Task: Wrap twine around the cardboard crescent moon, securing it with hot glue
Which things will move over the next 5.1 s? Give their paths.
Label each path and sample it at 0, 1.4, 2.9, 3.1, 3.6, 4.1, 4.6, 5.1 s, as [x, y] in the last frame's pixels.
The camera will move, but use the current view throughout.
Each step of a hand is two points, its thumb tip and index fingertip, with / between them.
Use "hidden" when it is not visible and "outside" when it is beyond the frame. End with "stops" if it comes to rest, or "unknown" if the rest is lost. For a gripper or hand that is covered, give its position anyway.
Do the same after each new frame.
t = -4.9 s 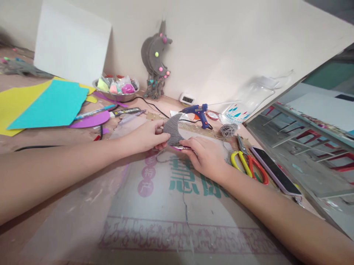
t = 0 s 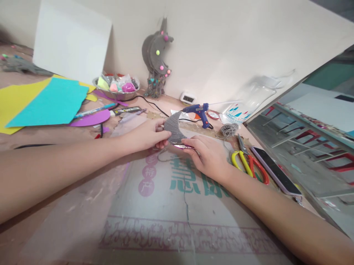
pink thread snips: [181, 146] [191, 146] [203, 138] [203, 139] [202, 139] [202, 139] [204, 135] [189, 145]
left hand: [172, 136]/[174, 133] [175, 131]/[171, 134] [176, 141]/[169, 147] [175, 141]/[168, 147] [175, 143]/[172, 146] [173, 143]/[168, 147] [175, 136]/[167, 144] [174, 136]/[167, 144]
right hand: [187, 150]/[183, 143] [186, 149]/[189, 130] [196, 137]/[205, 146] [195, 137]/[205, 146] [195, 140]/[203, 147] [195, 139]/[202, 147] [197, 140]/[198, 132] [188, 148]/[187, 140]

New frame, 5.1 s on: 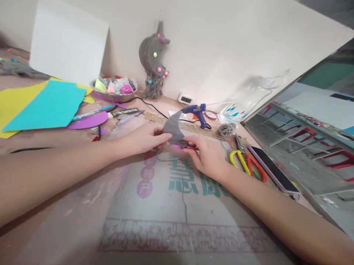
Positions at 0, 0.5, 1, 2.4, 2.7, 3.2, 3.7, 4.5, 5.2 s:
twine-wrapped purple crescent moon: [174, 132] [174, 133] [174, 133] [174, 133] [175, 133] [175, 133] [174, 133] [174, 132] [172, 125]
pink thread snips: [187, 146] [182, 147] [180, 147] [180, 147] [181, 147] [180, 147] [179, 147] [181, 146] [176, 163]
left hand: [171, 137]/[165, 145] [172, 137]/[165, 144] [172, 138]/[165, 145] [172, 138]/[166, 145] [172, 137]/[165, 145] [172, 137]/[165, 145] [172, 137]/[165, 145] [172, 137]/[164, 145] [170, 129]/[162, 140]
right hand: [185, 148]/[185, 140] [184, 150]/[182, 144] [183, 150]/[182, 146] [183, 150]/[182, 147] [184, 150]/[182, 145] [183, 152]/[181, 145] [183, 151]/[181, 147] [183, 150]/[182, 146] [182, 166]/[180, 158]

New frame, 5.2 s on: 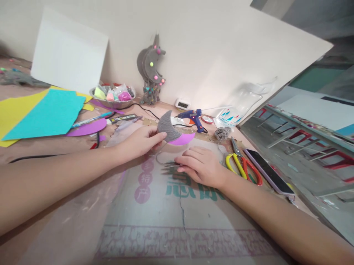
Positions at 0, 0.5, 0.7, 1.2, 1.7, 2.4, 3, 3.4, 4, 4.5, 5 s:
pink thread snips: [174, 167] [173, 182] stops
blue hot glue gun: [193, 116] [193, 116] [193, 116] [193, 116] [201, 107] [215, 136] [201, 151] [199, 152] [198, 151] [199, 150] [201, 150]
right hand: [179, 170]/[177, 162] [196, 137]/[195, 138] [204, 130]/[203, 123] [191, 124]/[195, 121] [195, 114]/[193, 117] [203, 140]/[200, 148] [190, 155]/[194, 157] [188, 156]/[194, 158] [187, 157]/[193, 157] [188, 156]/[189, 151] [190, 155]/[190, 148]

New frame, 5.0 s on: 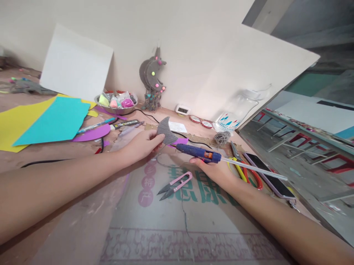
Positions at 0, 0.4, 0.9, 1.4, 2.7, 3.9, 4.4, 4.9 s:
blue hot glue gun: [201, 154] [201, 153] [202, 151] [203, 149] [205, 147] [215, 137] [206, 117] hidden
right hand: [191, 159]/[191, 153] [191, 157]/[192, 153] [193, 154]/[193, 153] [193, 152]/[195, 151] [197, 148]/[197, 147] [208, 138]/[203, 149] [201, 120]/[200, 120] unknown

